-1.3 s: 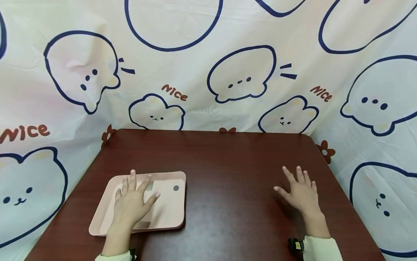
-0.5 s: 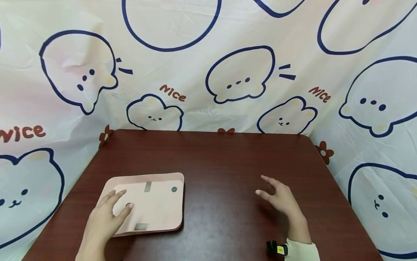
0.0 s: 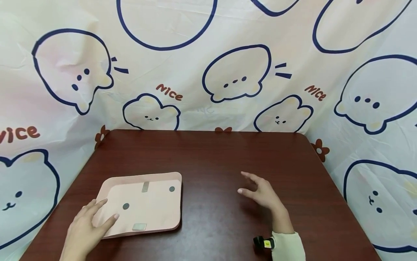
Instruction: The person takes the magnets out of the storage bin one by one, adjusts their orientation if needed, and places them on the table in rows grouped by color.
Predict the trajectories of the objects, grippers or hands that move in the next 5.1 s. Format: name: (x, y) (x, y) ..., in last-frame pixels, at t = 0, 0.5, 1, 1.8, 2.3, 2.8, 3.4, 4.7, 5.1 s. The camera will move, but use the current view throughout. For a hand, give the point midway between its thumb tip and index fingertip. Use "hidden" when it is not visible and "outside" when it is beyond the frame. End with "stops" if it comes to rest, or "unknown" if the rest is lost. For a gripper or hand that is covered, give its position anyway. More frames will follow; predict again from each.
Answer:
left hand: (108, 207) (99, 211) (96, 221) (95, 223) (96, 223) (96, 220) (96, 219) (96, 224) (96, 224)
right hand: (236, 181) (217, 181) (199, 181) (175, 183) (162, 181) (153, 181) (149, 184) (141, 193) (138, 193)

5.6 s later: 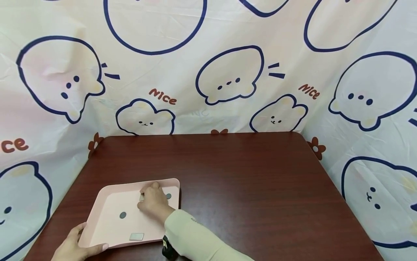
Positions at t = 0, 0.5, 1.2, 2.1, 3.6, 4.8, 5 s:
narrow silver rectangular magnet: (142, 196) (143, 196) (138, 201) (140, 204) (155, 191) (190, 174) (193, 172)
right hand: (136, 200) (138, 200) (135, 201) (140, 205) (154, 192) (187, 175) (191, 174)

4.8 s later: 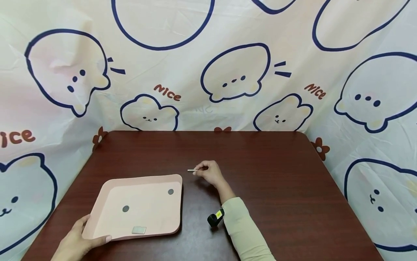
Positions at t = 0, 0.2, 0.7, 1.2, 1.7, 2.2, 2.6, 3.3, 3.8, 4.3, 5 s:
narrow silver rectangular magnet: (193, 170) (196, 169) (204, 165) stops
right hand: (190, 172) (194, 171) (202, 166) (203, 165) (204, 164) (204, 163) (203, 163) (201, 164) (187, 167) (170, 178) (154, 191)

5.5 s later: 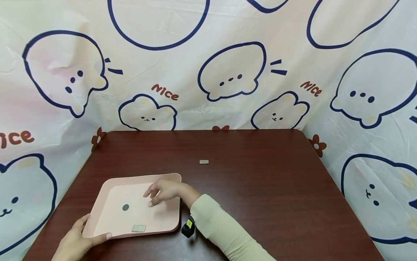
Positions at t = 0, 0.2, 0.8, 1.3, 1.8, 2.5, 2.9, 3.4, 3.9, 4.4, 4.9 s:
right hand: (143, 202) (140, 207) (137, 220) (138, 227) (137, 226) (137, 224) (137, 224) (132, 222) (136, 217) (137, 221) (138, 217)

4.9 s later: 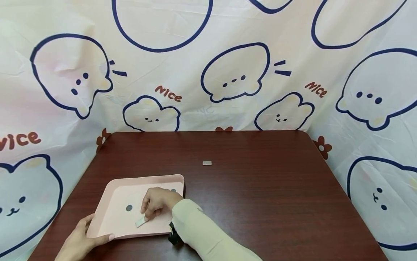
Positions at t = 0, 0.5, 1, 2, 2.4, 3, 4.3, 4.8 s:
silver rectangular magnet: (141, 222) (142, 219) (142, 218) (146, 210) (156, 203) (173, 192) (221, 169) (225, 164)
right hand: (140, 218) (143, 218) (145, 215) (149, 209) (158, 204) (173, 192) (219, 168) (222, 164)

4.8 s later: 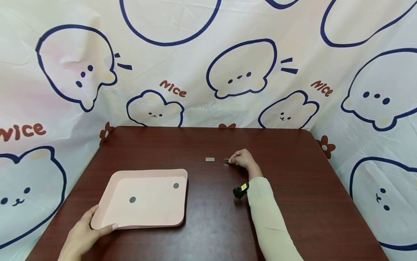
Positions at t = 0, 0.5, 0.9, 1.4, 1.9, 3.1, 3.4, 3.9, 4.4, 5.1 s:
right hand: (226, 161) (226, 160) (230, 159) (232, 159) (220, 157) (169, 174) (156, 179) (140, 186) (131, 191) (126, 204)

